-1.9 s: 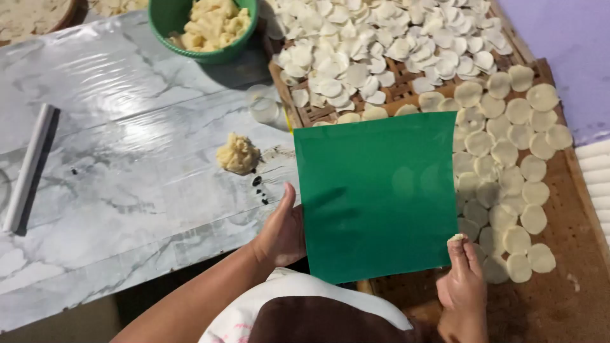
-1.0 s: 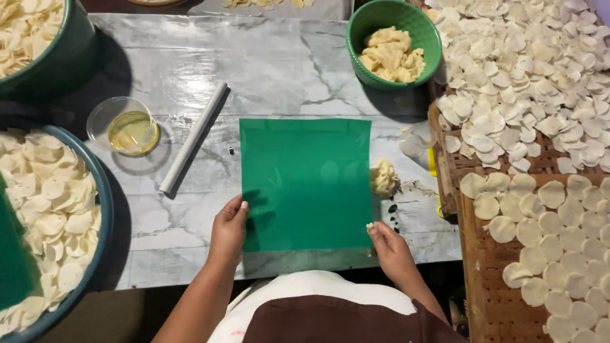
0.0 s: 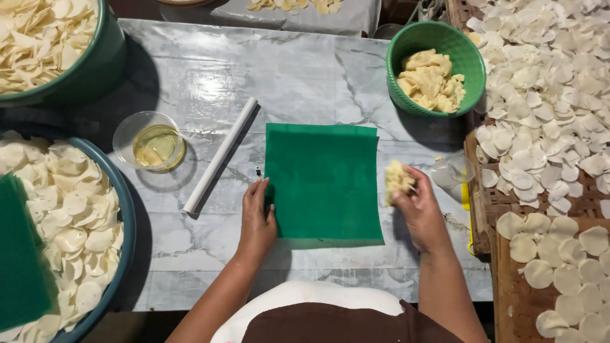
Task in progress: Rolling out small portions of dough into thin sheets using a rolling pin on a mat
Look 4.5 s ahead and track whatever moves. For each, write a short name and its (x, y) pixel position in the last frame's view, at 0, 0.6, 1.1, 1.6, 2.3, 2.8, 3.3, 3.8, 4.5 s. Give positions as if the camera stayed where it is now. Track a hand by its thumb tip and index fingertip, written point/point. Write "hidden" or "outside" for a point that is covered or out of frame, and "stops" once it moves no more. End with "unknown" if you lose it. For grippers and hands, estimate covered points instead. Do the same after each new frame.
green plastic mat: (323, 183) (321, 166) stops
portion of yellow dough: (397, 182) (315, 140) stops
white rolling pin: (220, 154) (223, 152) (253, 169) (250, 176) (264, 156) (319, 155) (319, 146) (320, 155) (319, 154)
left hand: (272, 209)/(267, 180) (235, 169)/(232, 150) (253, 171)/(256, 157) (260, 185)/(249, 169) (271, 162)/(269, 146) (304, 134)/(300, 118) (298, 125)/(292, 103) (298, 129)/(287, 101) (300, 131)/(289, 102)
right hand: (393, 195)/(407, 167) (351, 178)/(348, 152) (366, 173)/(363, 151) (384, 210)/(406, 202) (384, 190)/(389, 177) (343, 145)/(355, 155) (344, 133)/(352, 147) (346, 140)/(355, 154) (337, 141)/(347, 139)

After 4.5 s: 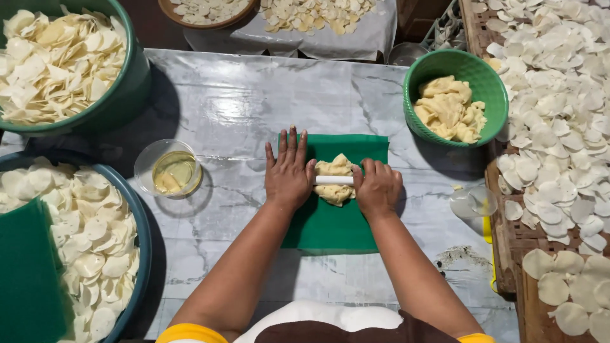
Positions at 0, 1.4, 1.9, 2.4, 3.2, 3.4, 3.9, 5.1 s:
white rolling pin: (334, 180) (334, 182) (336, 186) (334, 187) (330, 186) (332, 178) (346, 183) (336, 199)
left hand: (315, 160)/(305, 132) (311, 162)/(302, 134) (314, 160)/(302, 136) (315, 171)/(303, 141) (316, 220)/(294, 189) (315, 220)/(295, 188) (315, 221)/(288, 189) (306, 181)/(296, 156)
right hand: (352, 169)/(363, 167) (355, 166)/(369, 150) (359, 171)/(367, 178) (356, 173)/(367, 154) (309, 200)/(320, 167) (319, 169)/(333, 140) (366, 200)/(355, 175) (358, 185)/(371, 193)

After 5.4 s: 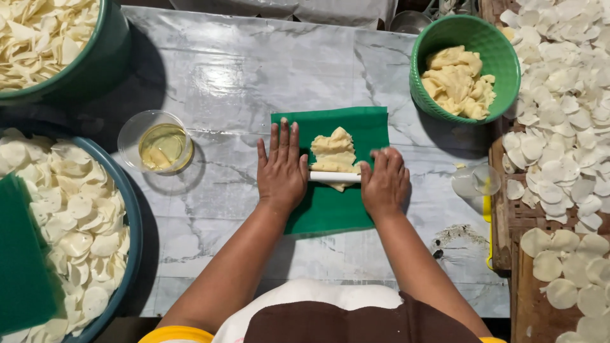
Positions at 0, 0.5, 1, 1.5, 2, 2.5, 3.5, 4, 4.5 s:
white rolling pin: (335, 177) (338, 171) (340, 175) (335, 172) (337, 167) (336, 172) (334, 198) (332, 159) (328, 164)
left hand: (306, 157)/(295, 126) (307, 151)/(296, 119) (308, 163)/(294, 134) (308, 160)/(293, 131) (309, 154)/(295, 130) (306, 172)/(314, 158) (307, 201)/(298, 173) (308, 143)/(295, 117) (324, 196)/(304, 165)
right hand: (360, 162)/(372, 154) (368, 164)/(375, 167) (361, 181)/(378, 152) (359, 171)/(372, 145) (359, 170)/(376, 143) (376, 190)/(362, 170) (366, 209)/(362, 188) (355, 153)/(368, 128) (357, 172)/(371, 150)

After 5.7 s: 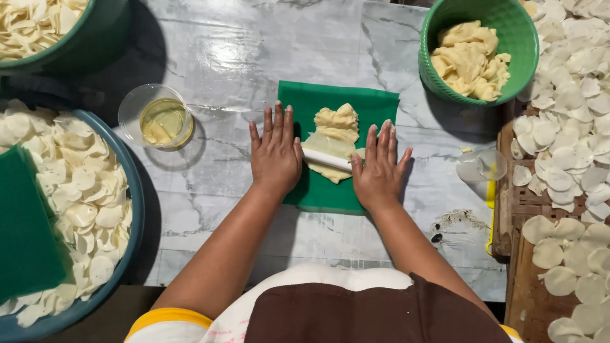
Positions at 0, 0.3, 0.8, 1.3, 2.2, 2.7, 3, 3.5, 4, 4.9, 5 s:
white rolling pin: (328, 160) (333, 166) (326, 191) (337, 119) (341, 120) (338, 134) (340, 141) (336, 154) (332, 169) (328, 199) (328, 203)
left hand: (299, 141)/(290, 109) (308, 129)/(295, 95) (293, 189)/(291, 165) (297, 114)/(310, 99) (316, 91)/(306, 66) (313, 112)/(305, 81) (310, 120)/(302, 91) (306, 145)/(301, 109) (307, 155)/(299, 122) (294, 201)/(297, 178) (289, 205)/(298, 185)
right hand: (353, 155)/(373, 128) (362, 144)/(381, 119) (360, 202)/(357, 182) (375, 132)/(366, 113) (368, 108)/(382, 119) (367, 127)/(373, 115) (373, 138)/(377, 124) (358, 160)/(376, 132) (355, 169)/(370, 145) (359, 208)/(358, 187) (363, 209)/(357, 195)

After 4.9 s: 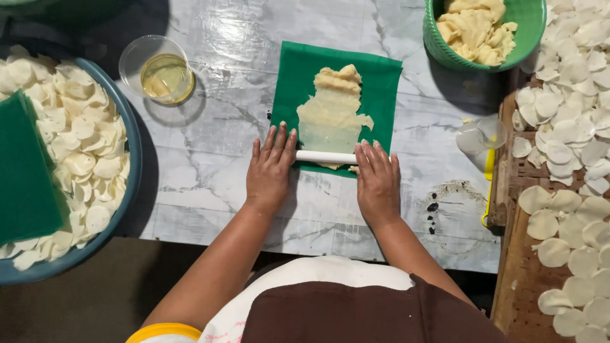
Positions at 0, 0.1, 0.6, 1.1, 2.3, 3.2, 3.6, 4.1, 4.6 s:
white rolling pin: (326, 157) (326, 161) (328, 136) (332, 109) (334, 92) (334, 96) (340, 74) (340, 75) (339, 81)
left hand: (292, 159)/(295, 133) (287, 162)/(296, 141) (296, 135)/(292, 108) (307, 68)/(297, 34) (310, 76)/(303, 42) (308, 79)/(304, 51) (311, 52)/(305, 27) (311, 56)/(305, 27) (310, 59)/(304, 33)
right hand: (356, 168)/(357, 146) (360, 170)/(355, 153) (348, 150)/(366, 121) (358, 83)/(379, 61) (351, 112)/(366, 79) (368, 116)/(363, 96) (371, 91)/(368, 66) (372, 95)/(369, 69) (371, 100)/(370, 72)

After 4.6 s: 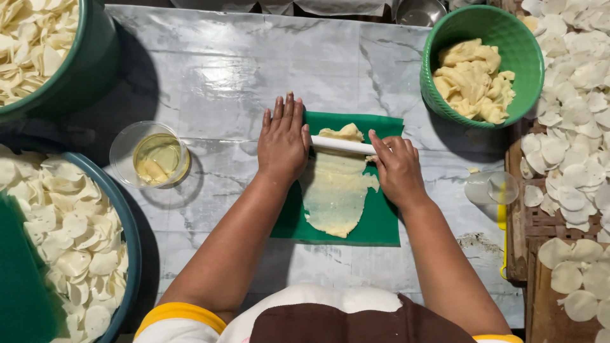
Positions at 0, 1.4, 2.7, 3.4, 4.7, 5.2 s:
white rolling pin: (340, 145) (339, 146) (341, 168) (329, 152) (338, 152) (333, 141)
left hand: (308, 127)/(300, 101) (312, 119)/(303, 89) (312, 150)/(302, 119) (296, 174)/(270, 144) (315, 125)/(298, 96) (305, 130)/(291, 102)
right hand: (374, 159)/(371, 134) (362, 144)/(386, 118) (378, 179)/(367, 155) (334, 153)/(342, 121) (367, 147)/(382, 119) (357, 129)/(373, 98)

